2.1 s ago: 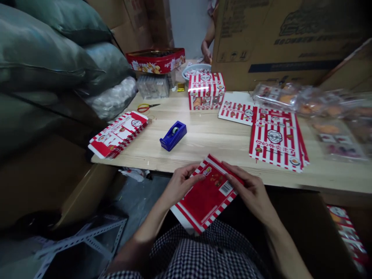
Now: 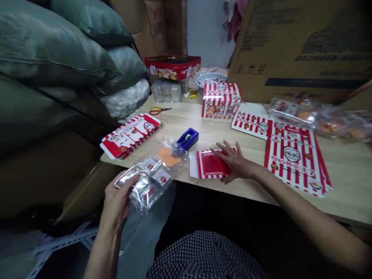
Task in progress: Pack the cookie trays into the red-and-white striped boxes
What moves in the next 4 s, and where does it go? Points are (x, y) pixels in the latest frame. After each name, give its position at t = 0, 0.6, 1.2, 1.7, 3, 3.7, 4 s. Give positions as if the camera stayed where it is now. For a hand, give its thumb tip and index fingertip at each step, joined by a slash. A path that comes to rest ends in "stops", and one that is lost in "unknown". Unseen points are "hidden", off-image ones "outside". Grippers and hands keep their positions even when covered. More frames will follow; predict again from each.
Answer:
red-and-white striped box: (213, 164) (221, 179) (224, 182) (225, 179) (216, 168) (242, 167) (256, 169)
clear plastic cookie tray: (152, 174) (172, 190) (180, 188) (186, 183) (196, 154) (242, 158) (260, 168)
left hand: (140, 175)/(136, 170) (161, 181)/(164, 174) (177, 176)/(182, 170) (180, 174)/(185, 163) (193, 163)/(195, 155) (229, 174)/(232, 162) (235, 180)/(237, 157)
right hand: (224, 181)/(213, 149) (229, 193)/(213, 163) (231, 197)/(215, 166) (232, 196)/(217, 166) (214, 185)/(215, 155) (235, 178)/(272, 157) unknown

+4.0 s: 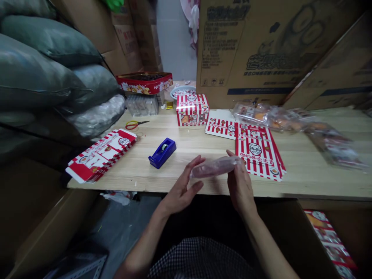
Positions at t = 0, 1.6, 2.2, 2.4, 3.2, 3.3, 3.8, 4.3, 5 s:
red-and-white striped box: (215, 167) (206, 168) (208, 170) (207, 168) (204, 231) stops
clear plastic cookie tray: (215, 166) (206, 155) (208, 157) (208, 154) (204, 207) (204, 203) (204, 204) hidden hidden
left hand: (201, 181)/(202, 160) (186, 150)/(195, 154) (199, 154)/(199, 156) (200, 154)/(201, 152) (196, 206)/(196, 198) (195, 205)/(196, 198) (191, 203)/(198, 199) (198, 203)/(201, 202) (189, 203)/(197, 198)

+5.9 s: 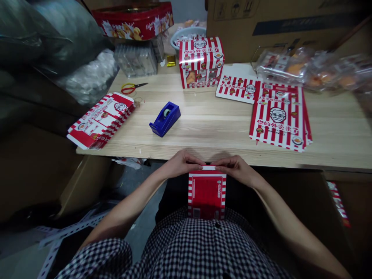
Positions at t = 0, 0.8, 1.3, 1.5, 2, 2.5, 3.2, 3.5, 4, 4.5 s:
left hand: (203, 169)/(208, 166) (204, 176)/(210, 174) (211, 173)/(208, 175) (207, 176)/(215, 175) (204, 177)/(213, 172) (219, 175)/(218, 176) (220, 172)/(220, 176) (218, 175)/(223, 176) (207, 177)/(214, 169) (201, 179)/(206, 169)
right hand: (216, 169)/(211, 166) (224, 177)/(217, 171) (221, 174)/(218, 172) (226, 177)/(220, 174) (228, 184)/(221, 172) (227, 180)/(221, 169) (225, 179)/(221, 166) (228, 179)/(223, 169) (222, 179)/(217, 170) (220, 177)/(213, 171)

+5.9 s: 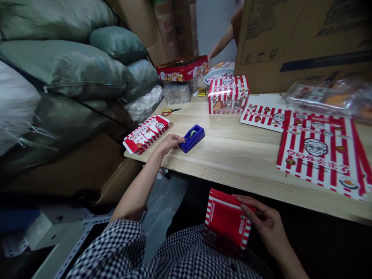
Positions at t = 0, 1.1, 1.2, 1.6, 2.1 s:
red-and-white striped box: (228, 222) (226, 213) (225, 209) (226, 208) (228, 213)
left hand: (188, 141)/(184, 143) (193, 170)/(196, 172) (210, 187)/(214, 188) (225, 195)/(211, 176) (229, 200)/(231, 190)
right hand: (243, 206)/(238, 201) (242, 204)/(241, 204) (240, 204)/(239, 203) (234, 207)/(230, 195) (243, 208)/(236, 196)

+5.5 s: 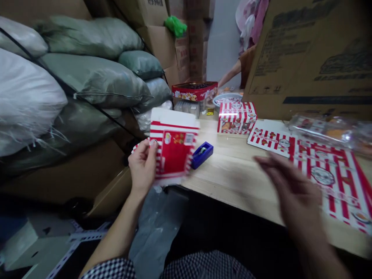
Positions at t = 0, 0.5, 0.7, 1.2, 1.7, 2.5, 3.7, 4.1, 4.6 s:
red-and-white striped box: (173, 147) (247, 234) (251, 235) (248, 236) (243, 229) (242, 238) (240, 245) (242, 247) (243, 250)
left hand: (160, 146)/(161, 144) (247, 235)/(235, 205) (261, 251)/(246, 214) (244, 225)/(243, 216) (231, 200)/(228, 186) (226, 202)/(228, 197) (230, 198)/(224, 183) (232, 200)/(234, 194) (231, 206)/(237, 203)

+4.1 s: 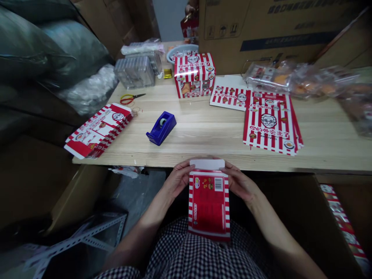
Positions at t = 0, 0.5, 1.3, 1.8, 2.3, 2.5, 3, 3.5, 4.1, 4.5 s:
red-and-white striped box: (209, 201) (209, 203) (213, 204) (213, 205) (215, 209) (215, 209) (204, 195) (208, 191) (209, 190) (207, 184)
left hand: (196, 167)/(199, 160) (195, 172)/(201, 167) (205, 167)/(209, 166) (207, 171)/(209, 172) (209, 183)/(217, 172) (205, 183)/(212, 175) (198, 156)/(203, 155) (154, 131)/(151, 133) (150, 138)/(150, 141) (155, 154)/(157, 151)
right hand: (222, 169)/(215, 160) (223, 172)/(218, 167) (225, 171)/(217, 168) (224, 174)/(219, 172) (234, 177)/(223, 169) (231, 183)/(222, 176) (222, 163)/(216, 156) (226, 168)/(223, 163) (233, 173)/(231, 161) (231, 185)/(228, 174)

